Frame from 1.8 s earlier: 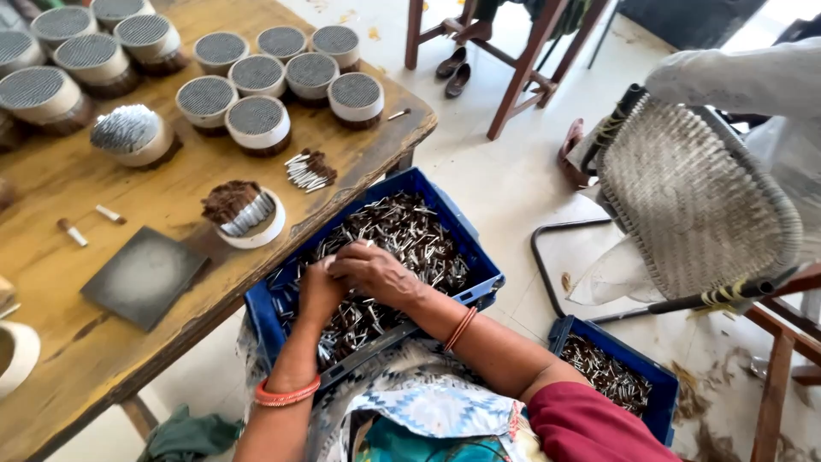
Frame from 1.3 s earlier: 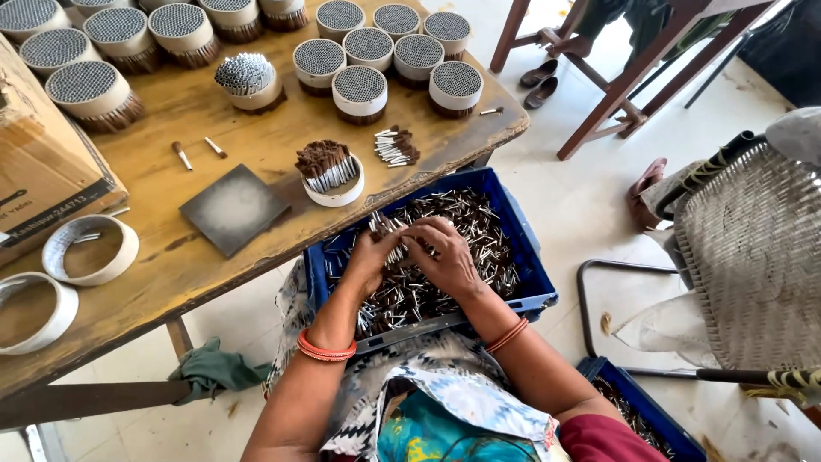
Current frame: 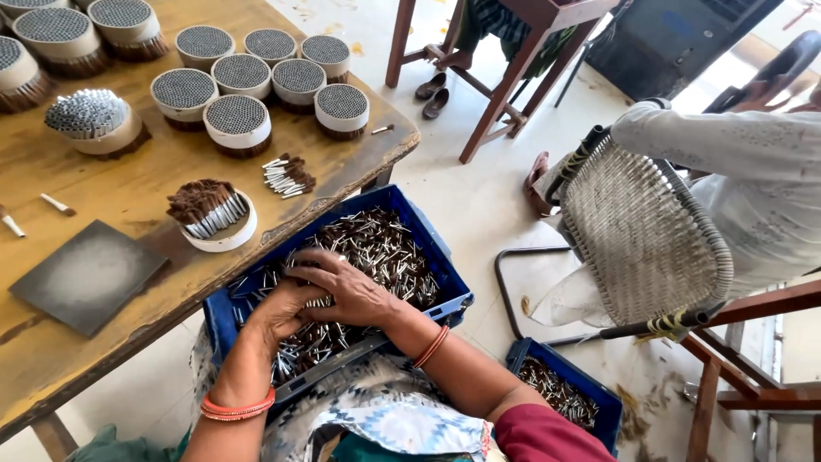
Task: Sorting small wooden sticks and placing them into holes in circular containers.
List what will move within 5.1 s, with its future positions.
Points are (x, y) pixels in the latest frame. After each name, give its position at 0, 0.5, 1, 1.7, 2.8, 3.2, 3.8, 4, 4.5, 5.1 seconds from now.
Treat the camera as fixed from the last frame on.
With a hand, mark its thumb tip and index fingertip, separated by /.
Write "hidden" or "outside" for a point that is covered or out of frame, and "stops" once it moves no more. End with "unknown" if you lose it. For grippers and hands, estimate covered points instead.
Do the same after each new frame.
bunch of small brown-bristled brush tips: (312, 290) (310, 280) (306, 280) (306, 269) (306, 282) (303, 293) (303, 281) (305, 281) (296, 275) (302, 272)
left hand: (328, 292)/(332, 272) (323, 289)/(324, 271) (321, 277)/(319, 265) (325, 275)/(322, 262) (317, 278)/(318, 266) (321, 295)/(322, 278) (317, 291)/(311, 277) (317, 293)/(307, 278) (303, 267)/(303, 262) (327, 289)/(317, 270)
right hand: (307, 320)/(289, 262) (311, 314)/(302, 263) (327, 273)/(321, 261) (325, 274)/(320, 261) (326, 266)/(323, 261) (307, 323)/(286, 272) (311, 293)/(306, 282) (314, 296)/(310, 287) (313, 287)/(318, 275) (314, 288)/(305, 273)

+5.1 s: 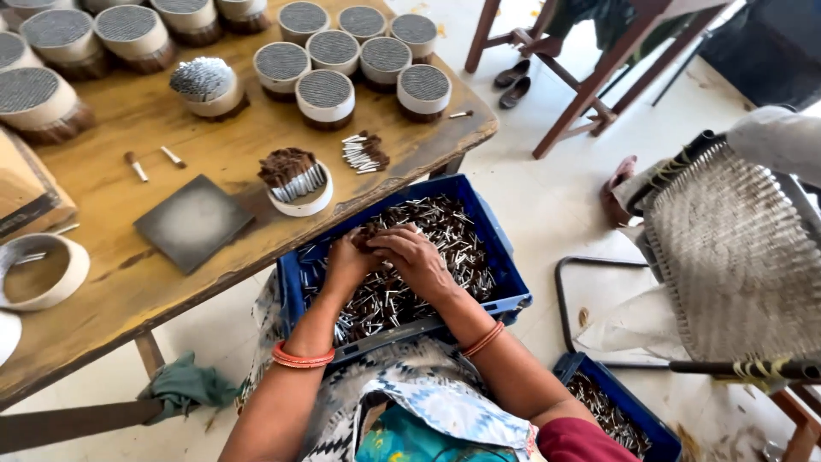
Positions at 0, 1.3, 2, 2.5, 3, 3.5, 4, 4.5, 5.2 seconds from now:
bunch of small brown-bristled brush tips: (367, 240) (375, 239) (370, 248) (390, 249) (393, 246) (394, 242) (369, 235) (384, 241) (386, 240)
left hand: (386, 260)/(379, 240) (386, 241)/(386, 227) (390, 263)/(392, 247) (397, 265)/(391, 215) (404, 263)/(395, 206) (401, 261)/(397, 214) (386, 239)/(381, 227) (395, 256)/(380, 196) (393, 258)/(392, 210)
right hand: (379, 256)/(373, 240) (399, 232)/(396, 223) (370, 284)/(361, 229) (390, 240)/(390, 233) (395, 230)/(393, 228) (401, 227)/(397, 221) (389, 235)/(388, 223) stops

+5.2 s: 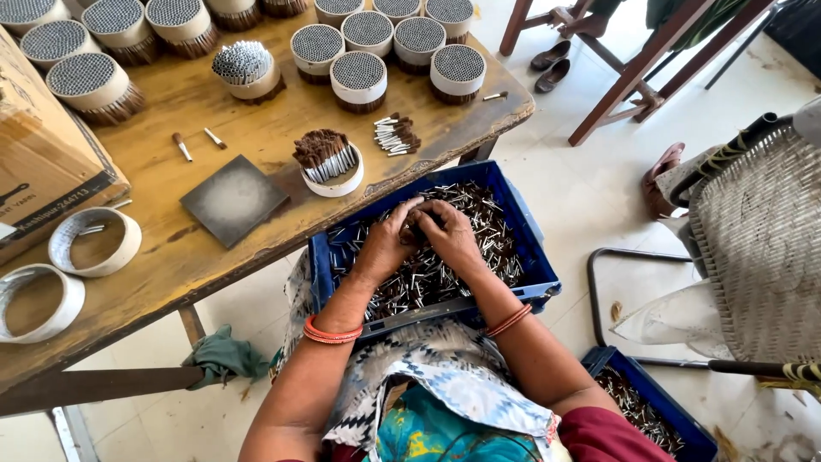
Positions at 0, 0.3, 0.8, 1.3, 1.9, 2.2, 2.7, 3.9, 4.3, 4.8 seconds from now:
bunch of small brown-bristled brush tips: (413, 226) (392, 221) (394, 218) (411, 226) (400, 240) (402, 235) (401, 235) (415, 240) (414, 240) (397, 224)
left hand: (420, 245)/(420, 197) (406, 215)/(408, 204) (405, 213)/(405, 200) (426, 239)/(416, 201) (419, 242)/(421, 221) (421, 243)/(425, 227) (416, 233)/(418, 227) (428, 242)/(427, 203) (434, 270)/(439, 223) (407, 235)/(410, 215)
right hand: (419, 216)/(417, 211) (418, 217)/(419, 204) (427, 222)/(417, 205) (424, 211)/(427, 203) (392, 267)/(385, 212) (397, 263)/(388, 208) (450, 206)/(446, 174) (411, 236)/(415, 234) (412, 240)/(405, 232) (399, 253)/(392, 237)

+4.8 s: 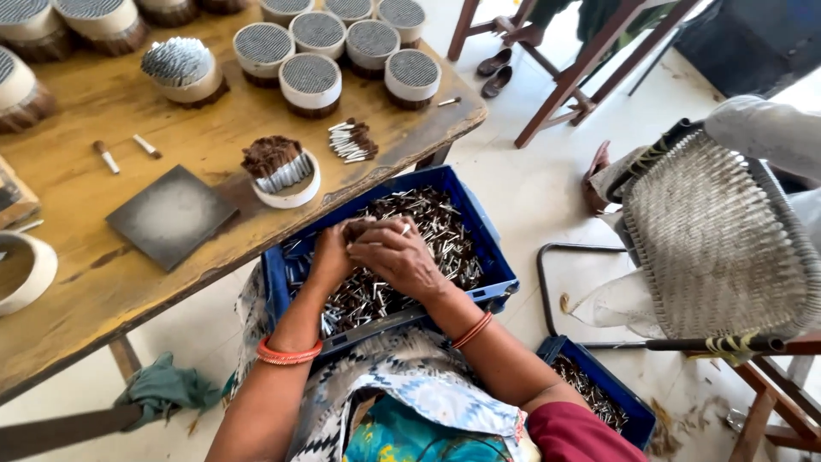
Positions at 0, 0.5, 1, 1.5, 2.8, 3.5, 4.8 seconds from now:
bunch of small brown-bristled brush tips: (359, 232) (361, 242) (377, 220) (287, 167) hidden hidden hidden
left hand: (369, 243)/(371, 222) (373, 245)/(373, 229) (389, 253)/(374, 195) (320, 208)/(210, 121) (345, 287)/(337, 266) (351, 306)/(341, 281) (371, 215)/(371, 219)
right hand: (362, 262)/(355, 247) (362, 272)/(359, 221) (354, 258)/(367, 227) (302, 172)/(313, 163) (354, 240)/(342, 239) (375, 294)/(355, 275) (368, 249)/(365, 223)

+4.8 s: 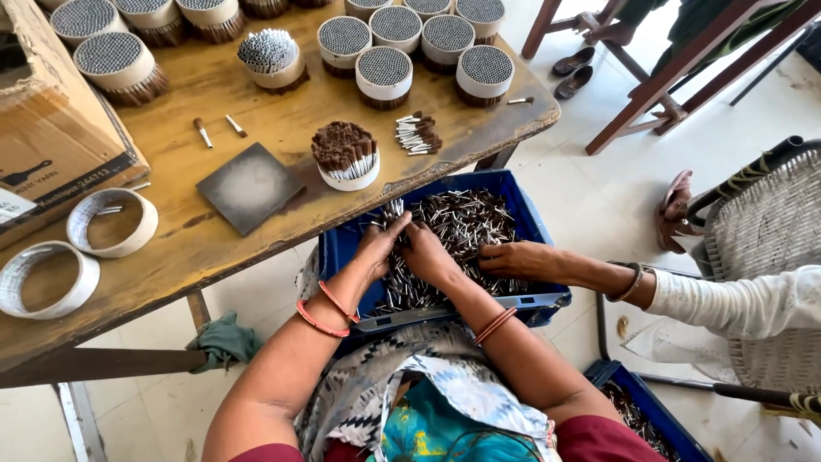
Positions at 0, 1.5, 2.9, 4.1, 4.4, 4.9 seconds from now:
bunch of small brown-bristled brush tips: (390, 216) (418, 219) (399, 216) (401, 221) (399, 219) (404, 215)
left hand: (407, 215)/(407, 219) (434, 230)/(436, 225) (408, 209)/(412, 209) (413, 232)/(411, 220) (414, 228)/(410, 218) (419, 226)/(416, 213)
right hand: (401, 248)/(401, 223) (426, 212)/(432, 180) (416, 217)/(413, 203) (409, 231)/(401, 218) (407, 228)/(402, 217) (414, 217)/(417, 194)

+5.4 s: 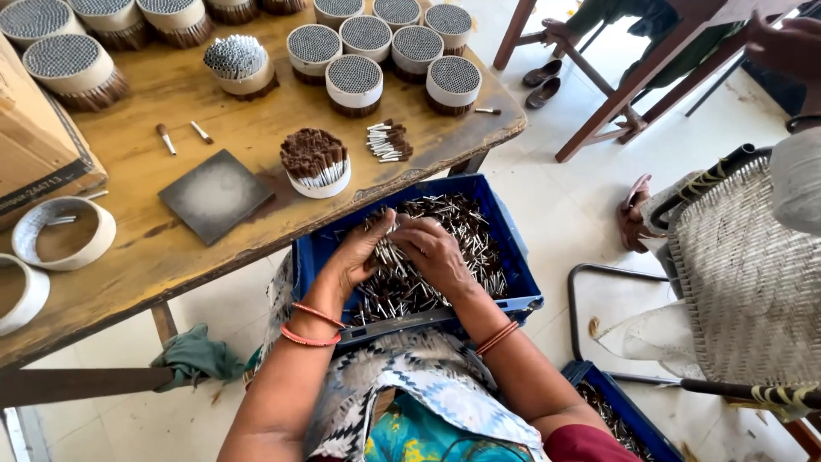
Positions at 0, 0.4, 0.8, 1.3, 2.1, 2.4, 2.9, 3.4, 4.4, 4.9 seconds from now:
left hand: (389, 219)/(400, 223) (404, 248)/(404, 230) (403, 236)/(403, 229) (385, 217)/(388, 219) (397, 244)/(399, 228) (396, 234)/(398, 231) (403, 242)/(400, 226) (397, 224)/(400, 224) (401, 245)/(396, 231) (392, 218)/(395, 219)
right hand: (398, 246)/(393, 234) (391, 254)/(387, 223) (415, 232)/(409, 220) (382, 273)/(368, 263) (386, 255)/(384, 226) (408, 236)/(401, 225) (396, 242)/(391, 226) (362, 294)/(353, 246) (379, 249)/(372, 227) (401, 248)/(386, 236)

